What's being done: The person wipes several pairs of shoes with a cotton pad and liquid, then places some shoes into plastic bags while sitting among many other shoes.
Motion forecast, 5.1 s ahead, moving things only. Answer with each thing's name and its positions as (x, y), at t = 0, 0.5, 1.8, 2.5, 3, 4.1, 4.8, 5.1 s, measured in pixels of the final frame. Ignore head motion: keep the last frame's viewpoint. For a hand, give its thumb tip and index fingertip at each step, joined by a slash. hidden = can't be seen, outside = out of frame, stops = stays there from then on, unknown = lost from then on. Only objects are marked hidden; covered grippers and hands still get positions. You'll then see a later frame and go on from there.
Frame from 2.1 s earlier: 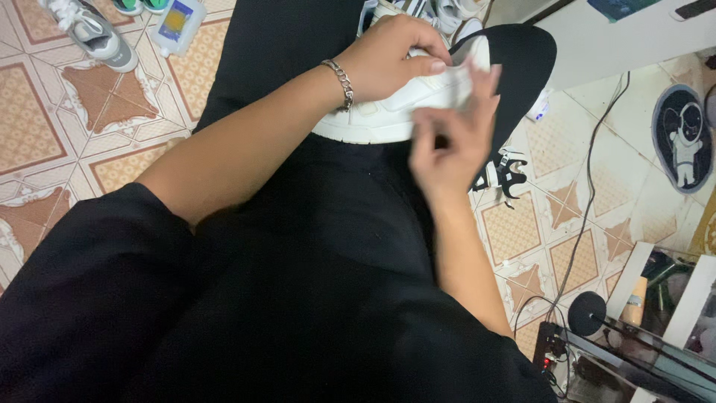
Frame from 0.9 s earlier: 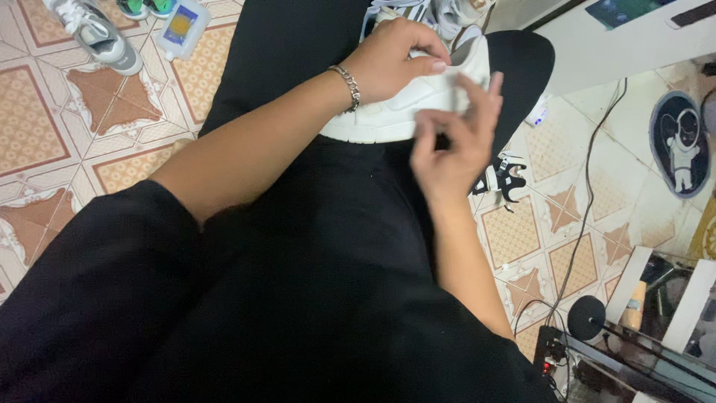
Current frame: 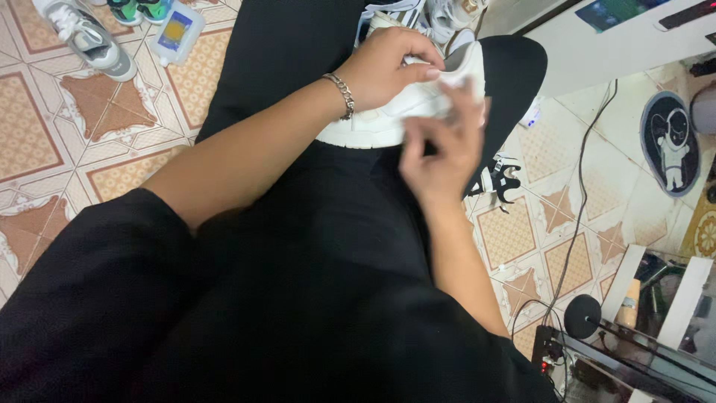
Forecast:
white low-top sneaker: (401, 107) (408, 111) (385, 114) (387, 110) (388, 112) (388, 109) stops
small white cotton pad: hidden (494, 110) (385, 111) (391, 114) (396, 117) hidden hidden hidden
left hand: (448, 73)/(450, 75) (422, 93)/(413, 73) (429, 75)/(439, 75) (427, 71)/(436, 74) (427, 71)/(438, 71) (424, 73)/(437, 72) (423, 73)/(431, 79) (421, 75)/(427, 81)
right hand: (414, 122)/(409, 131) (496, 114)/(491, 110) (395, 107)/(395, 114) (426, 102)/(418, 105) (409, 111)/(404, 118) (411, 112)/(407, 121) (403, 111)/(401, 120) (410, 113)/(402, 121)

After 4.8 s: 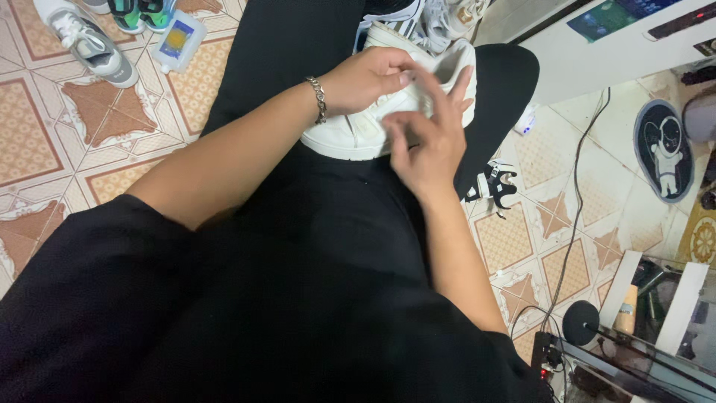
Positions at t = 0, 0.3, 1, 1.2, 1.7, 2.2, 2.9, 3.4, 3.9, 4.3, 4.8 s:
white low-top sneaker: (386, 110) (386, 110) (390, 119) (391, 119) (383, 115) (407, 114) (345, 69) (330, 66) (332, 111) (334, 118) (332, 126)
small white cotton pad: hidden hidden hidden hidden hidden (488, 114) (373, 100) (372, 116) (375, 103) (372, 109) (360, 135)
left hand: (420, 78)/(428, 84) (418, 80)/(424, 86) (422, 91)/(422, 92) (422, 91)/(421, 94) (427, 91)/(423, 95) (420, 124)/(423, 100) (293, 73)/(290, 98) (303, 155)/(276, 133) (317, 143)/(275, 124) (321, 152)/(286, 134) (320, 154)/(290, 139)
right hand: (401, 114)/(399, 123) (408, 117)/(400, 125) (421, 113)/(418, 118) (426, 116)/(420, 119) (393, 118)/(389, 127) (494, 118)/(491, 120) (382, 101)/(375, 98) (381, 119)/(382, 115) (384, 102)/(383, 102) (368, 109)/(372, 112) (356, 126)/(361, 132)

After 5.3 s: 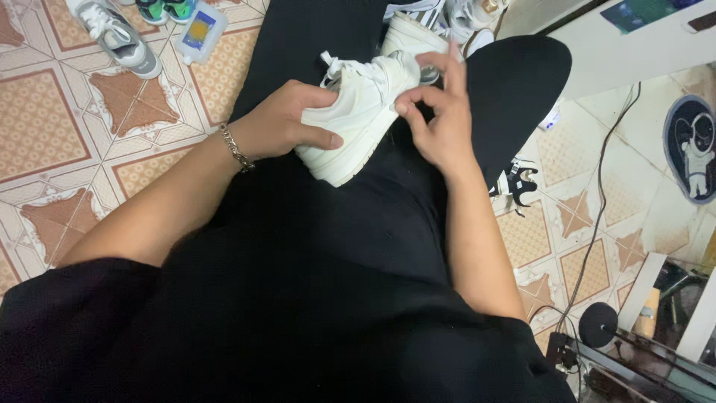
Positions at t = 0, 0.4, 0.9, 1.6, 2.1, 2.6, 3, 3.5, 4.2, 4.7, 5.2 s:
white low-top sneaker: (359, 116) (360, 82) outside outside outside outside outside (367, 36) (369, 32) (364, 37) (363, 45)
white low-top sneaker: (414, 39) (414, 39) (414, 39) (439, 25) (437, 47) (432, 48) (405, 64) (398, 90) (399, 93) (390, 97) (394, 107)
small white cotton pad: (398, 106) (469, 63) hidden hidden hidden hidden hidden hidden hidden hidden hidden
white and olive Nike sneaker: outside outside outside outside outside outside outside outside (489, 21) (487, 30) (487, 30)
left hand: (345, 146)/(308, 123) (345, 98)/(359, 62) outside outside outside (446, 31)/(440, 35) (423, 48)/(412, 60) (411, 93)/(403, 90) (410, 92)/(405, 89) (403, 98)/(398, 93) (406, 99)/(402, 102)
right hand: (397, 105)/(399, 115) (477, 62)/(476, 66) (424, 56)/(430, 47) outside/(436, 20) (432, 12)/outside outside outside outside outside/(491, 4) outside outside

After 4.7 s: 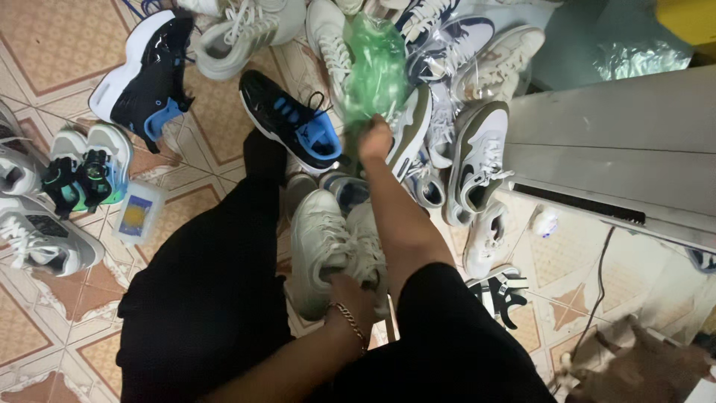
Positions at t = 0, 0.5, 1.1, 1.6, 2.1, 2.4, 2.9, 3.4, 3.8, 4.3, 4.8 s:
white low-top sneaker: (319, 250) (320, 252) (321, 251) (320, 252) (323, 254) (321, 255) (297, 277) stops
white low-top sneaker: (364, 246) (369, 251) (368, 249) (370, 245) (371, 237) (366, 225) (363, 257) stops
white and olive Nike sneaker: (478, 160) (478, 160) (478, 160) (478, 160) (478, 160) (478, 160) (478, 160) (478, 160) (478, 160) (492, 151) (594, 189)
green plastic bag: (374, 73) (424, 95) (350, 88) (350, 87) (367, 92) stops
clear plastic bag: hidden hidden (384, 126) (350, 156) (369, 155) (398, 167) (435, 169) (459, 209) (473, 239) (439, 223) (409, 309)
left hand: (364, 334)/(363, 299) (371, 317)/(369, 302) (370, 323)/(370, 300) (370, 299)/(368, 286) (386, 295)/(387, 278) (396, 285)/(396, 268) (454, 300)/(430, 300) (341, 179)/(290, 165) (459, 212)/(550, 169) (484, 215)/(436, 202) (568, 289)/(512, 198)
right hand: (372, 121)/(368, 110) (465, 85)/(461, 71) (361, 132)/(369, 123) (356, 143)/(362, 146) (386, 137)/(398, 137) (437, 168)/(441, 157) (530, 175)/(503, 176) (618, 216)/(573, 234) (549, 208)/(545, 185) (467, 199)/(475, 194) (537, 337)/(530, 318)

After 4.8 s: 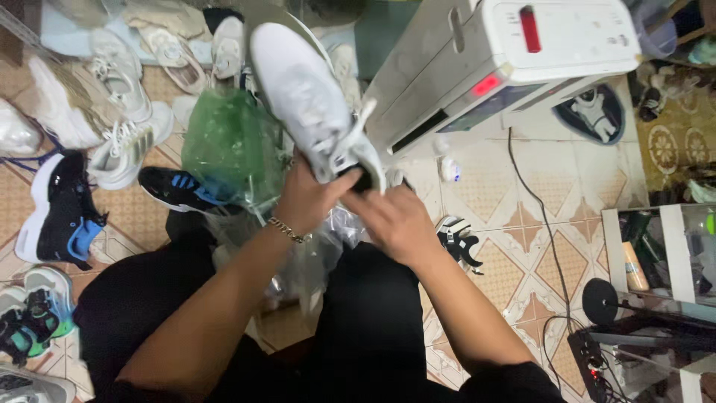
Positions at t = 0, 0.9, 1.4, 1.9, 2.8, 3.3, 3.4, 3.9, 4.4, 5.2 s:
white and olive Nike sneaker: (315, 106) outside outside outside outside stops
white and olive Nike sneaker: (302, 166) (302, 166) (302, 166) (302, 166) (376, 196) (458, 107) (480, 73) outside outside outside
clear plastic bag: (285, 252) (308, 233) (304, 209) (251, 221) (239, 183) (354, 239) (344, 244) (338, 224) (342, 208) (308, 271)
left hand: (362, 174)/(318, 147) (302, 159)/(310, 159) (290, 174)/(294, 178) (235, 160)/(240, 159) (348, 219)/(365, 174) (376, 209)/(361, 148) (373, 210)/(357, 155) (349, 198)/(339, 209) (345, 204)/(332, 211) (350, 180)/(334, 148)
right hand: (365, 216)/(348, 204) (627, 26)/(688, 7) outside unknown

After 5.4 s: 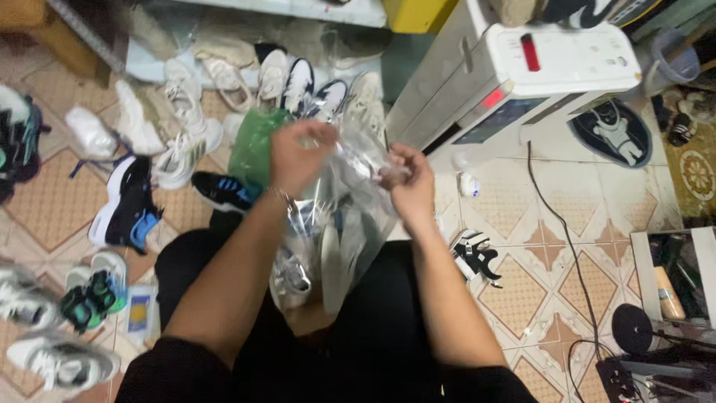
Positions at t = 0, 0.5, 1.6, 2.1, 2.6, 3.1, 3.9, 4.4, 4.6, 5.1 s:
white low-top sneaker: (332, 269) (332, 269) (332, 269) (332, 269) (325, 272) (326, 236) (310, 184) (296, 165) (271, 179) (162, 181)
clear plastic bag: (333, 224) (300, 153) (304, 176) (286, 166) (267, 156) (249, 146) (280, 180) (293, 167) (282, 183) (256, 200)
left hand: (338, 144)/(331, 143) (259, 116)/(254, 114) (290, 147)/(296, 138) unknown
right hand: (383, 175)/(395, 150) (353, 103)/(352, 114) (338, 129)/(343, 114) (316, 219)/(324, 225) (309, 271)/(312, 267) (326, 234)/(352, 233) (316, 189)/(324, 174) (326, 177)/(327, 160) (323, 170)/(317, 178) (257, 316)/(263, 324)

